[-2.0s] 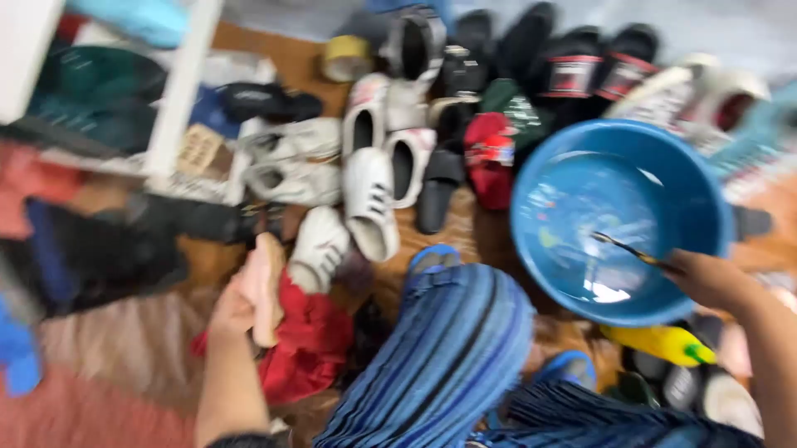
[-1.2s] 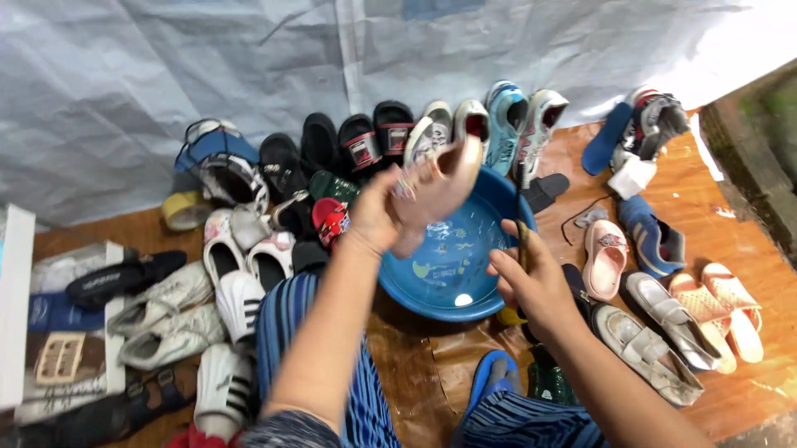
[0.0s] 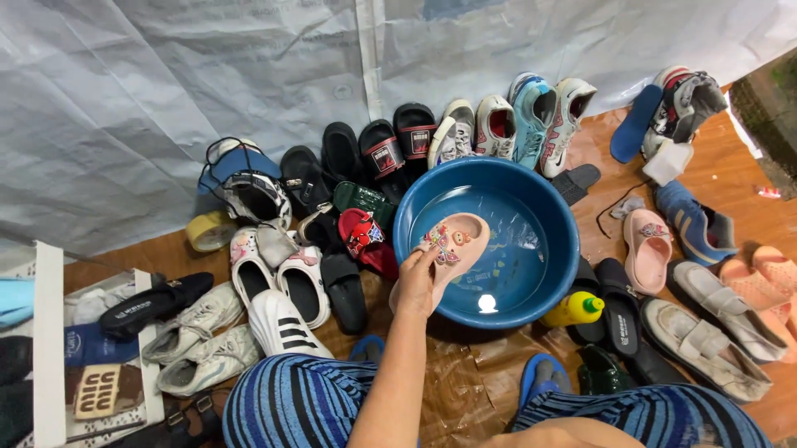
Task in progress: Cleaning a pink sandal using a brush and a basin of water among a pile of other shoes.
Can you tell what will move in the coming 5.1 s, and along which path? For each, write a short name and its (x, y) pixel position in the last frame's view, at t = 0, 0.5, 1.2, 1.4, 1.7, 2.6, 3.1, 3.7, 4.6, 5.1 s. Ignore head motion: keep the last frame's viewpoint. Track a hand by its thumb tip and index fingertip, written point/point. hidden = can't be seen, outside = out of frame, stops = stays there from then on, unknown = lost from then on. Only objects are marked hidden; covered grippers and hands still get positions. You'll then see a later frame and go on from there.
pink sandal with cartoon charms: (446, 255) (461, 260) (416, 275) (412, 275) (415, 272) (419, 272) (420, 269) (424, 267) (411, 270) (410, 269)
dark toothbrush: hidden hidden (492, 290) (491, 266) (457, 277) (454, 274) (469, 261) (481, 250) (454, 262) (441, 264)
left hand: (441, 245)/(438, 254) (426, 242)/(442, 246) (447, 277)/(440, 283) (444, 284)/(438, 281) (449, 289)/(443, 290) (455, 295)/(446, 299) (453, 293)/(445, 302) (457, 288)/(448, 296) (446, 287)/(439, 292) (447, 286)/(438, 293)
right hand: (402, 376)/(364, 312) (605, 342)/(612, 256) (512, 297)/(510, 294) (502, 292)/(500, 277) (473, 291)/(471, 281) (472, 286)/(468, 279) (483, 278)/(479, 269) (491, 272)/(489, 262) (480, 281)/(468, 265) (467, 281)/(456, 267)

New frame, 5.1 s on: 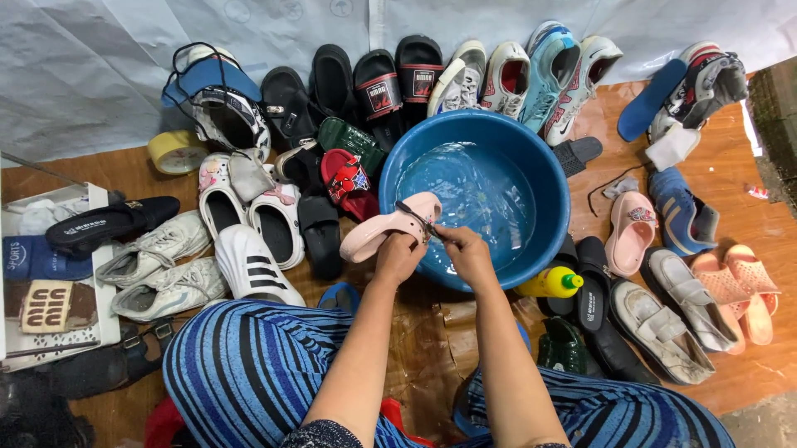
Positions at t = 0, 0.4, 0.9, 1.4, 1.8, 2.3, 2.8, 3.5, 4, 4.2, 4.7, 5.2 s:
pink sandal with cartoon charms: (391, 224) (394, 219) (410, 215) (400, 217) (399, 213) (398, 211) (400, 207) (393, 204) (379, 215) (380, 219) (385, 188) (374, 190)
dark toothbrush: (425, 223) (454, 210) (462, 209) (463, 213) (453, 209) (438, 216) (476, 208) (467, 207) (460, 225) (453, 223) (460, 220) (481, 232)
left hand: (427, 246)/(417, 252) (429, 239)/(421, 246) (426, 223)/(422, 225) (433, 227)/(426, 229) (429, 231)/(424, 233) (423, 235)/(420, 239) (422, 232)/(419, 236) (413, 217)/(396, 206) (410, 220)/(388, 211) (408, 220)/(388, 212) (422, 208)/(406, 192) (410, 210)/(398, 199)
right hand: (448, 244)/(439, 228) (466, 237)/(463, 220) (474, 230)/(470, 212) (478, 237)/(473, 218) (476, 234)/(466, 215) (464, 237)/(455, 219) (491, 235)/(486, 217) (481, 236)/(478, 218) (480, 245)/(472, 227) (478, 244)/(469, 228) (482, 237)/(470, 228) (497, 248)/(488, 242)

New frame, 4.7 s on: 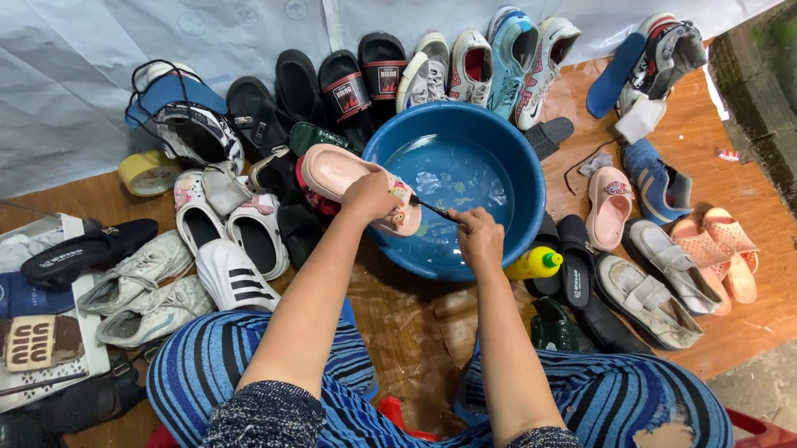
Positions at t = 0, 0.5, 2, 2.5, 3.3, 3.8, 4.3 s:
dark toothbrush: (440, 212) (463, 223) (433, 219) (434, 223) (445, 221) (433, 225) (447, 211)
right hand: (462, 227)/(450, 218) (481, 236)/(471, 232) (458, 226)/(450, 225) (459, 232)/(452, 229) (464, 240)/(455, 234) (458, 235)/(447, 227) (468, 227)/(460, 217)

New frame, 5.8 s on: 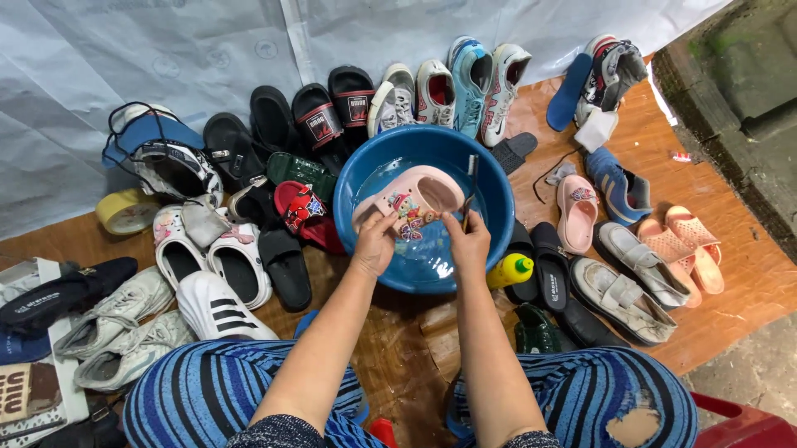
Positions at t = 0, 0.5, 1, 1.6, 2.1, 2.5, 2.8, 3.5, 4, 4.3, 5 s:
pink sandal with cartoon charms: (408, 202) (419, 232) (377, 219) (362, 224) (356, 229) (349, 231) (355, 232) (355, 226) (361, 226) (356, 230) (350, 232)
dark toothbrush: (471, 189) (443, 198) (384, 215) (388, 220) (370, 220) (421, 239) (404, 226) (382, 222) (366, 228) (357, 234) (360, 231)
left hand: (399, 212)/(396, 211) (411, 233)/(398, 183) (365, 216)/(361, 209) (347, 226)/(341, 214) (337, 230)/(332, 214) (322, 234)/(323, 202) (332, 230)/(333, 202) (330, 224)/(333, 204) (335, 229)/(337, 209) (327, 236)/(328, 215) (319, 242)/(320, 225)
right hand: (444, 213)/(455, 208) (437, 223)/(441, 208) (406, 234)/(398, 217) (402, 241)/(398, 223) (388, 241)/(385, 223) (432, 254)/(430, 242) (418, 249)/(412, 233) (397, 246)/(393, 232) (379, 250)/(374, 234) stops

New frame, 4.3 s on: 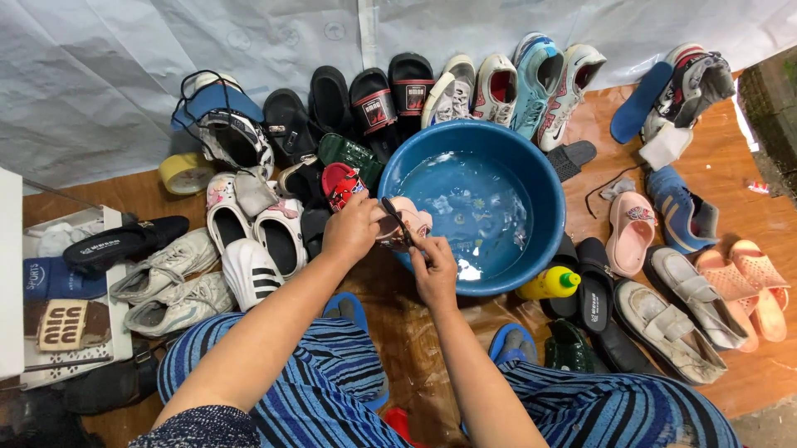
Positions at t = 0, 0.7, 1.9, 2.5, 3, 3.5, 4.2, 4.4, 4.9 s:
pink sandal with cartoon charms: (401, 221) (394, 222) (381, 218) (384, 220) (385, 218) (388, 218) (388, 220) (388, 221) (389, 214)
dark toothbrush: (402, 225) (405, 223) (452, 248) (422, 227) (412, 224) (403, 228) (393, 231) (401, 224) (406, 222)
left hand: (373, 223)/(376, 203) (363, 228)/(365, 211) (349, 230)/(340, 212) (357, 228)/(345, 214) (359, 225)/(345, 215) (360, 227)/(347, 215) (361, 225)/(354, 214) (363, 224)/(354, 216) (364, 221)/(354, 209)
right hand: (414, 248)/(412, 231) (416, 249)/(417, 233) (464, 260)/(459, 252) (437, 248)/(430, 236) (431, 248)/(424, 234) (421, 249)/(414, 235) (413, 254)/(405, 239) (418, 250)/(412, 234) (420, 253)/(415, 234)

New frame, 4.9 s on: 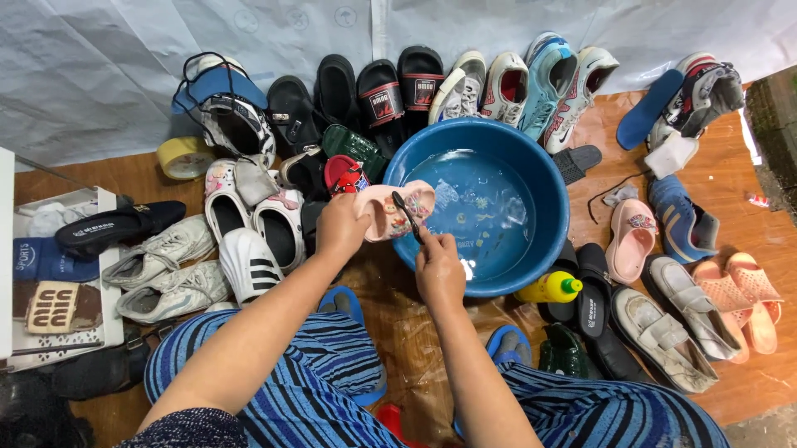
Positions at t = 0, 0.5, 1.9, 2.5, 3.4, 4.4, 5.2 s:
pink sandal with cartoon charms: (394, 210) (413, 210) (404, 204) (406, 209) (395, 205) (390, 204) (419, 220)
dark toothbrush: (411, 219) (422, 214) (464, 213) (462, 216) (463, 220) (465, 224) hidden
left hand: (367, 216)/(357, 204) (378, 213)/(371, 199) (363, 207)/(361, 195) (367, 208)/(358, 200) (357, 200)/(347, 191) (350, 193)/(343, 184) (379, 195)/(375, 196)
right hand: (424, 251)/(419, 232) (433, 246)/(428, 228) (472, 239)/(470, 223) (470, 239)/(470, 223) (474, 242)/(473, 226) (477, 242)/(476, 229) (442, 229)/(438, 230)

